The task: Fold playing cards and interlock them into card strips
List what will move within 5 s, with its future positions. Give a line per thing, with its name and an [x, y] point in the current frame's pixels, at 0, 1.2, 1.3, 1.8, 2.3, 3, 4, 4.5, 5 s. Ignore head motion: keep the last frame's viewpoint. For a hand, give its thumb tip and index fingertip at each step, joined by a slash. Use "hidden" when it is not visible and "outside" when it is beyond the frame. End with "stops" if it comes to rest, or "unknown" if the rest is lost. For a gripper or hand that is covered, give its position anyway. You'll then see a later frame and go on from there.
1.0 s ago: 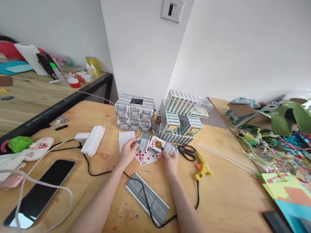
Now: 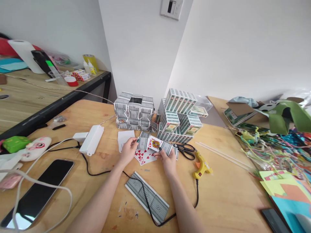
interlocked playing card strip: [161, 146] [158, 149] [158, 150] [156, 150] [154, 151] [148, 152] [150, 156] [160, 146] [160, 147]
folded gray-backed card: [143, 142] [142, 147] [142, 147] [147, 149] [147, 150] [143, 150] [145, 154] hidden hidden
red hearts playing card: [142, 155] [142, 155] [142, 155] hidden hidden hidden hidden [142, 149] [141, 148]
left hand: [138, 142]/[139, 141] [138, 142]/[140, 141] [140, 142]/[141, 141] [146, 146]/[147, 146] [147, 149]/[147, 148] [141, 145]/[143, 142] [143, 145]/[147, 147] [146, 151]/[142, 145] [145, 152]/[142, 145]
right hand: [161, 149]/[164, 146] [159, 152]/[161, 151] [158, 152]/[160, 151] [156, 153]/[157, 152] [154, 155]/[156, 152] [149, 161]/[154, 149] [148, 164]/[150, 150] [159, 153]/[165, 144] [160, 153]/[166, 144]

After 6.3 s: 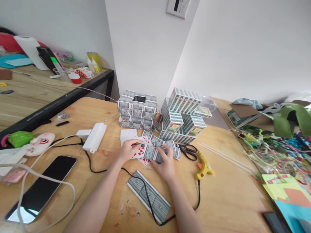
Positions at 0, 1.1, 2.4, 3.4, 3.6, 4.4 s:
interlocked playing card strip: [155, 153] [153, 160] [155, 156] [155, 156] [155, 155] [158, 151]
red hearts playing card: [140, 151] [143, 156] [146, 148] [147, 150] [147, 150] [151, 144]
folded gray-backed card: [147, 135] [147, 135] [147, 135] [147, 135] [148, 134] [141, 137]
left hand: [141, 145]/[143, 145] [144, 150]/[146, 151] [148, 147]/[147, 149] [145, 142]/[145, 141] [148, 137]/[143, 135] [141, 137]/[138, 132]
right hand: [153, 160]/[156, 148] [148, 166]/[148, 151] [151, 161]/[153, 148] [151, 161]/[153, 147] [150, 160]/[153, 147] [154, 156]/[159, 144]

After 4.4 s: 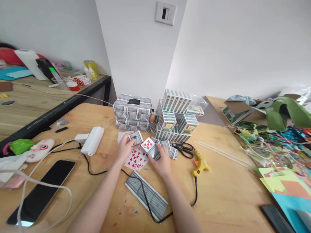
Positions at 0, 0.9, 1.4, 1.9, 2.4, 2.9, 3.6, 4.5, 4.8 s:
interlocked playing card strip: [154, 151] [156, 149] [151, 151] [151, 152] [150, 151] [149, 148] [145, 148] [139, 143] [138, 148]
folded gray-backed card: [137, 138] [135, 139] [138, 142] [138, 144] [143, 147] [141, 144] [136, 143] hidden hidden
left hand: [137, 138]/[134, 134] [137, 141]/[136, 134] [140, 142]/[140, 135] [140, 143]/[141, 140] [145, 146]/[146, 144] [145, 147]/[145, 143] [138, 140]/[137, 136] [135, 140]/[135, 133] [130, 143]/[132, 130]
right hand: [150, 155]/[156, 144] [152, 154]/[159, 144] [149, 158]/[153, 146] [149, 160]/[151, 148] [149, 159]/[152, 147] [156, 153]/[160, 144] [150, 158]/[153, 147] [154, 156]/[148, 151] [145, 162]/[151, 145]

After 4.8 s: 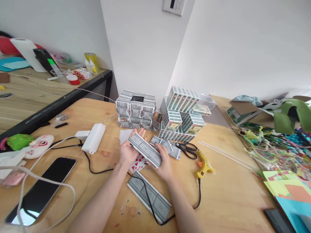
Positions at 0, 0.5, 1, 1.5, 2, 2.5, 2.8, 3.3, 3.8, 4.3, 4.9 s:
interlocked playing card strip: [145, 150] [143, 150] [145, 151] [147, 148] [163, 157] [166, 155] [168, 154] [171, 159] stops
red hearts playing card: [138, 162] [138, 162] [138, 162] [138, 162] [138, 162] [137, 163] [134, 163] [142, 165] [157, 148] [156, 148] [155, 150]
red hearts playing card: hidden hidden hidden hidden hidden hidden [142, 150] [139, 153] [137, 155] [139, 146] [147, 148]
left hand: [133, 142]/[135, 129] [131, 142]/[134, 132] [137, 143]/[137, 136] [131, 141]/[134, 133] [141, 166]/[140, 149] [138, 161]/[138, 149] [136, 159]/[136, 148] [140, 153]/[143, 151] [136, 161]/[132, 149] [137, 145]/[138, 145] [148, 146]/[142, 152]
right hand: [148, 162]/[155, 145] [146, 167]/[151, 149] [151, 163]/[153, 151] [153, 159]/[158, 147] [166, 167]/[170, 154] [169, 165]/[174, 154] [168, 163]/[175, 153] [151, 158]/[152, 153] [158, 149]/[159, 149] [160, 148]/[161, 144] [154, 149]/[154, 149]

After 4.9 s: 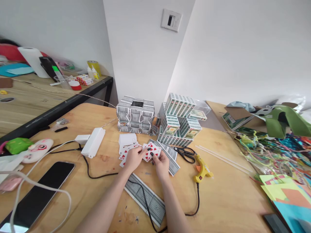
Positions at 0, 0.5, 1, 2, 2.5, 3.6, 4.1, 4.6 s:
red hearts playing card: [146, 152] [145, 154] [144, 153] [143, 153] [143, 153] [158, 154] [158, 154] [160, 153]
left hand: [147, 150]/[141, 156] [147, 150]/[146, 154] [146, 149]/[146, 154] [146, 149]/[146, 153] [146, 150]/[146, 153] [148, 155]/[151, 151] stops
right hand: [153, 153]/[153, 153] [157, 152]/[156, 155] [156, 153]/[154, 154] [155, 154]/[153, 153] [154, 154]/[153, 153] [155, 155]/[156, 157] [154, 155]/[158, 161] [157, 154]/[159, 158]

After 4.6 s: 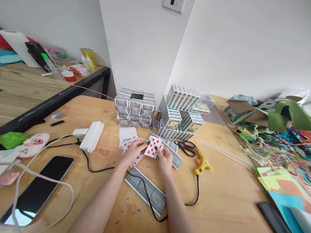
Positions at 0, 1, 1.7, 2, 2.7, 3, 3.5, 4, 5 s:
red hearts playing card: [161, 147] [162, 148] [162, 147] [148, 148] [147, 148] [147, 147] [146, 146] [147, 144] [144, 147]
left hand: [149, 145]/[150, 146] [150, 149]/[150, 147] [148, 147]/[147, 150] [148, 147]/[147, 150] [148, 147]/[146, 151] [149, 146]/[146, 151] [147, 144]/[145, 150] [147, 143]/[148, 146] [145, 149]/[143, 155]
right hand: [157, 148]/[159, 153] [159, 148]/[161, 153] [158, 148]/[159, 152] [155, 149]/[157, 150] [155, 150]/[157, 152] [154, 151]/[156, 152] [153, 149]/[156, 153] [155, 147]/[157, 153] [153, 151]/[155, 158]

